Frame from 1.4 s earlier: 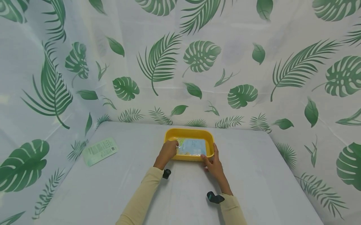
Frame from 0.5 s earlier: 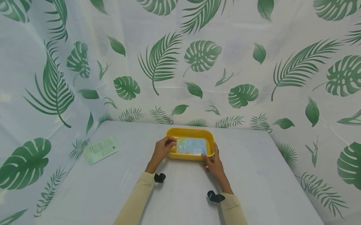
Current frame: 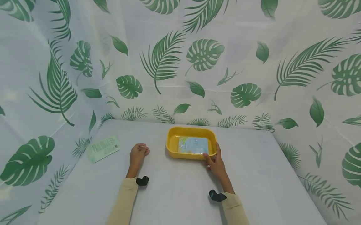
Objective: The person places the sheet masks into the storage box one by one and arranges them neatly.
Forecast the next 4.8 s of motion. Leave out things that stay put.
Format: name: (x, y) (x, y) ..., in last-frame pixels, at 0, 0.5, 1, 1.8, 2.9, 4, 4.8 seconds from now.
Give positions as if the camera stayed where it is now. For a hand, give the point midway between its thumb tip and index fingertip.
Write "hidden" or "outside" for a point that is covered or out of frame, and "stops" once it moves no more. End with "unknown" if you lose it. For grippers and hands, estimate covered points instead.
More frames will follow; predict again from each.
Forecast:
light green sheet mask packet: (104, 148) (104, 148) (104, 147) (104, 146) (110, 144) stops
left hand: (152, 145) (122, 151) (106, 153) (102, 156) (105, 152) (105, 150) (109, 152)

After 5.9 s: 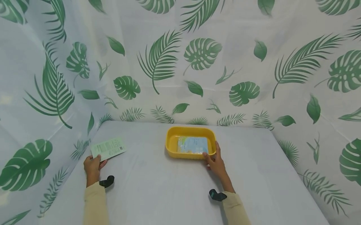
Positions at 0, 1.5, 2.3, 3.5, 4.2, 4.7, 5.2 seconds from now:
light green sheet mask packet: (108, 149) (109, 148) (133, 139) (178, 140) (186, 142) (189, 144) (191, 145)
left hand: (104, 155) (106, 154) (130, 144) (174, 138) (179, 139) (183, 143) (183, 145)

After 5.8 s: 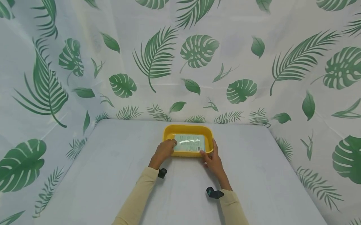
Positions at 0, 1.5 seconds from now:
left hand: (181, 145) (187, 149)

